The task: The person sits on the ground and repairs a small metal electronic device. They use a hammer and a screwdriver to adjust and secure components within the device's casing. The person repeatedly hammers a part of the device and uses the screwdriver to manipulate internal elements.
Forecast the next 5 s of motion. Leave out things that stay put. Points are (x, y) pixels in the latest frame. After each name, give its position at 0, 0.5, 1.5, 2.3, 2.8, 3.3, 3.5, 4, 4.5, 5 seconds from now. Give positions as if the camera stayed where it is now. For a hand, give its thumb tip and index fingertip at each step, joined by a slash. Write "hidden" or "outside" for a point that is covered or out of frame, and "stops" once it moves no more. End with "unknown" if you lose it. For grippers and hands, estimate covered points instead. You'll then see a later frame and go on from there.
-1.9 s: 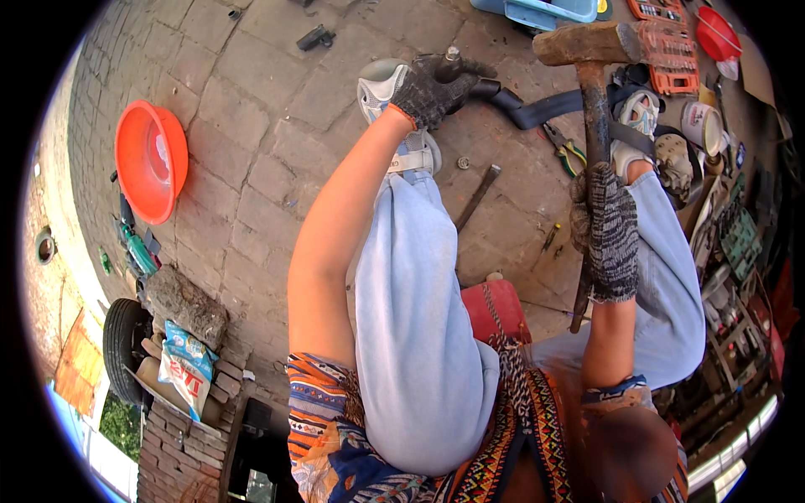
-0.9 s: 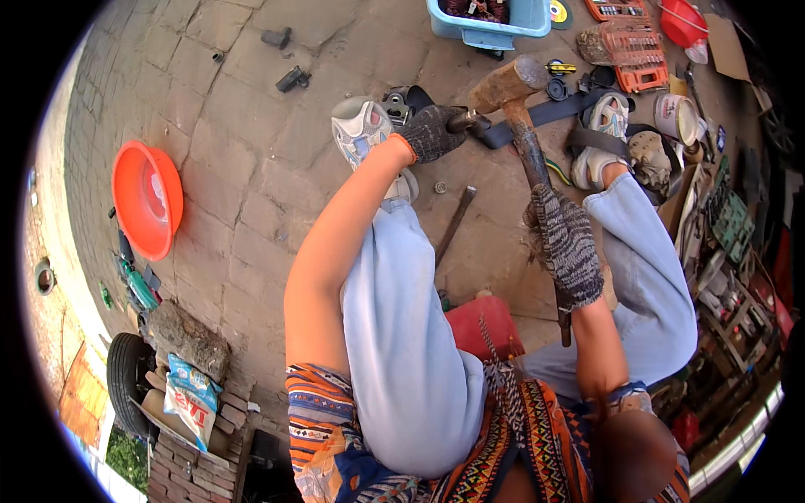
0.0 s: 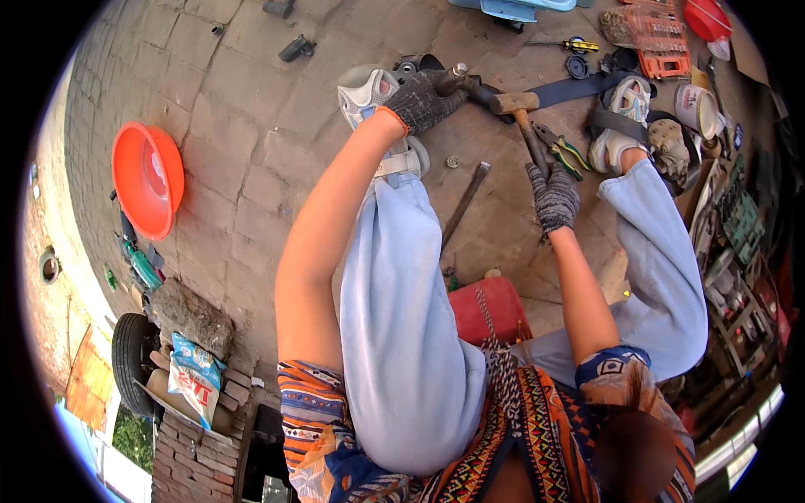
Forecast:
wooden-handled hammer: (531, 141) (499, 110) stops
brown-handled screwdriver: (450, 79) (461, 90) (467, 134) (467, 132) (467, 135) (465, 129) (460, 127) (461, 133) (461, 144) (460, 135)
metal retractor device with black strap: (409, 69) (409, 69) (409, 69) (416, 98) stops
left hand: (460, 98)/(462, 86) (447, 113)/(465, 92) (352, 92)/(356, 64) (409, 84)/(400, 78) (411, 89)/(400, 80) (412, 77)/(401, 79) (407, 80)/(395, 79) (407, 83)/(398, 79) stops
right hand: (531, 164)/(549, 163) (465, 107)/(475, 87) (495, 149)/(506, 138) (489, 146)/(504, 134) (483, 148)/(501, 136) (477, 139)/(493, 128) (478, 132)/(486, 121) (476, 141)/(495, 136) (469, 159)/(493, 155) (468, 148)/(492, 145)

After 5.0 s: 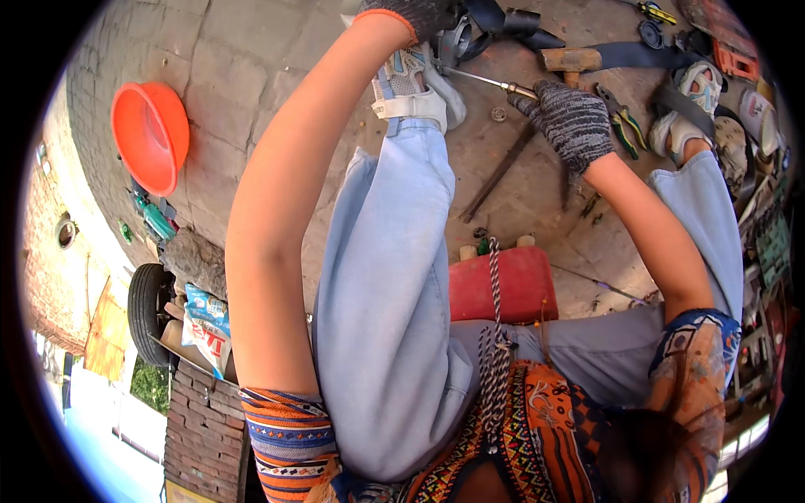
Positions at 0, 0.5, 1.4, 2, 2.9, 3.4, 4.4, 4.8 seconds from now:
brown-handled screwdriver: (507, 86) (507, 85) (512, 77) (509, 80) (516, 69) (513, 74) (546, 123) (478, 97)
left hand: (448, 13)/(437, 9) (453, 7)/(439, 6) (454, 9)/(443, 6) (449, 13)/(434, 10) (454, 13)/(440, 9) (470, 16)/(461, 1) (532, 116)/(538, 110) (530, 133)/(535, 125)
right hand: (516, 102)/(544, 103) (513, 102)/(544, 103) (520, 92)/(546, 85) (512, 95)/(541, 88) (517, 81)/(542, 69) (514, 83)/(536, 77) (545, 131)/(551, 122) (552, 134)/(545, 140)

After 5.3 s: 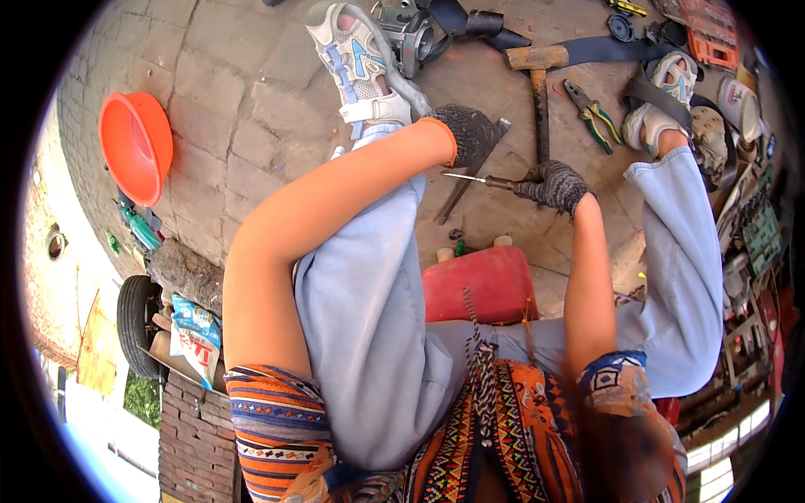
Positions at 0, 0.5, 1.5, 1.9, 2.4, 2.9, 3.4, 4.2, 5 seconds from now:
wooden-handled hammer: (541, 107) (541, 107) (541, 107) (541, 107) (541, 107) (541, 107) (539, 99) (744, 87) hidden
long flat steel chisel: (467, 180) (476, 166) (502, 7) outside (422, 13) (442, 9) outside outside outside
left hand: (477, 153)/(490, 134) (433, 43)/(446, 25) (484, 51)/(489, 28) (483, 31)/(487, 13) (453, 37)/(454, 31) (490, 33)/(507, 11) (499, 23)/(493, 14) (502, 35)/(510, 30) (472, 22)/(485, 17)
right hand: (515, 185)/(525, 183) (478, 150)/(502, 148) outside unknown

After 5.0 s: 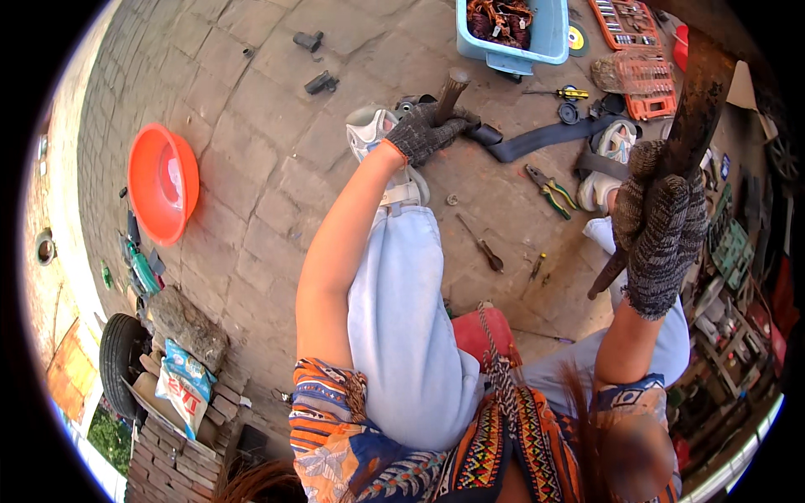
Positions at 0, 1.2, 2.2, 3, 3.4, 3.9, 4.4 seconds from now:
wooden-handled hammer: (694, 113) (597, 185) (577, 176) (505, 190) stops
long flat steel chisel: (448, 101) (488, 146) (438, 92) (380, 92) (393, 78) (435, 85) hidden
metal retractor device with black strap: (410, 109) (410, 109) (410, 109) (416, 120) (422, 122) (439, 137) (422, 133)
left hand: (465, 124)/(474, 120) (476, 156)/(485, 147) (458, 116)/(463, 114) (402, 70)/(414, 61) (423, 62)/(432, 64) (468, 77)/(468, 71) (488, 27)/(488, 26)
right hand: (647, 178)/(656, 155) (581, 222)/(578, 215) (555, 200)/(565, 203) (434, 132)/(437, 139) (433, 120)/(442, 120) (434, 129)/(445, 121) (428, 125)/(444, 114)

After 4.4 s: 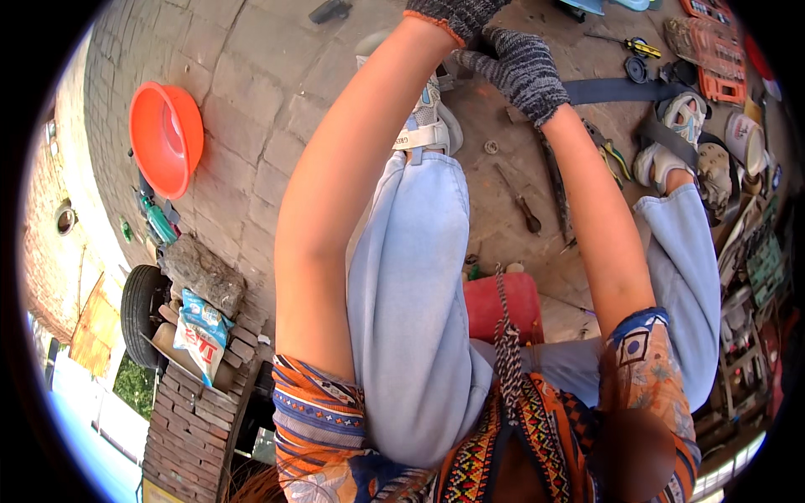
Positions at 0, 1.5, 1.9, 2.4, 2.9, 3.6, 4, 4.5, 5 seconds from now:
wooden-handled hammer: (551, 170) (552, 148) (667, 151) hidden hidden (706, 69) (703, 104) (731, 210) (635, 159)
long flat steel chisel: hidden outside (511, 1) (493, 2) (503, 12) (495, 5) outside (567, 43) (546, 47)
metal retractor device with black strap: (453, 69) (435, 38) stops
left hand: outside outside (546, 12)/(551, 19) (530, 15)/(533, 28) (535, 35)/(534, 49) (522, 29)/(523, 39) (509, 11)/(513, 24) (581, 72)/(568, 76) (565, 72)/(557, 70)
right hand: (462, 58)/(484, 46) (553, 160)/(550, 176) (657, 182)/(631, 204) (795, 263)/(769, 211) (731, 177)/(755, 139) (646, 175)/(671, 123) (667, 160)/(670, 150) (722, 234)/(686, 240) (621, 202)/(610, 198)

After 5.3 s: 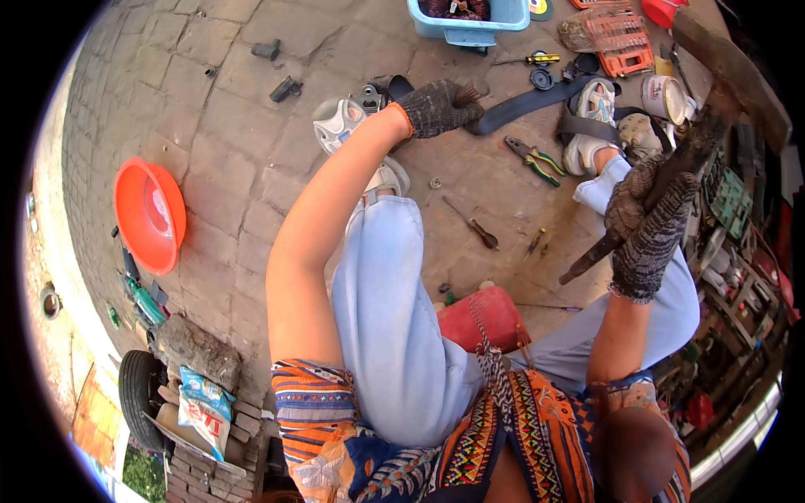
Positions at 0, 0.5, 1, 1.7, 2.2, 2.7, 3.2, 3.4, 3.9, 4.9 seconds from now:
wooden-handled hammer: (696, 148) (533, 163) (495, 161) stops
long flat steel chisel: (463, 97) (440, 119) (432, 172) (435, 176) (424, 184) (433, 164) (441, 153) (438, 157) (434, 160) (457, 157)
metal retractor device with black strap: (371, 99) (371, 99) (371, 99) (380, 110) stops
left hand: (481, 111)/(474, 109) (465, 137)/(468, 134) (475, 218)/(475, 215) (371, 125)/(360, 96) (383, 119)/(372, 105) (386, 120)/(378, 107) (381, 120)/(373, 108) (383, 118)/(377, 107) (378, 118)/(371, 108) (372, 110)/(360, 102)
right hand: (654, 171)/(620, 179) (528, 183)/(531, 192) (494, 209)/(492, 197) (471, 199)/(470, 191) (450, 218)/(446, 213) (475, 197)/(473, 190) (478, 169)/(492, 162) (476, 180)/(491, 180) (462, 180)/(477, 180) (489, 172)/(505, 161)

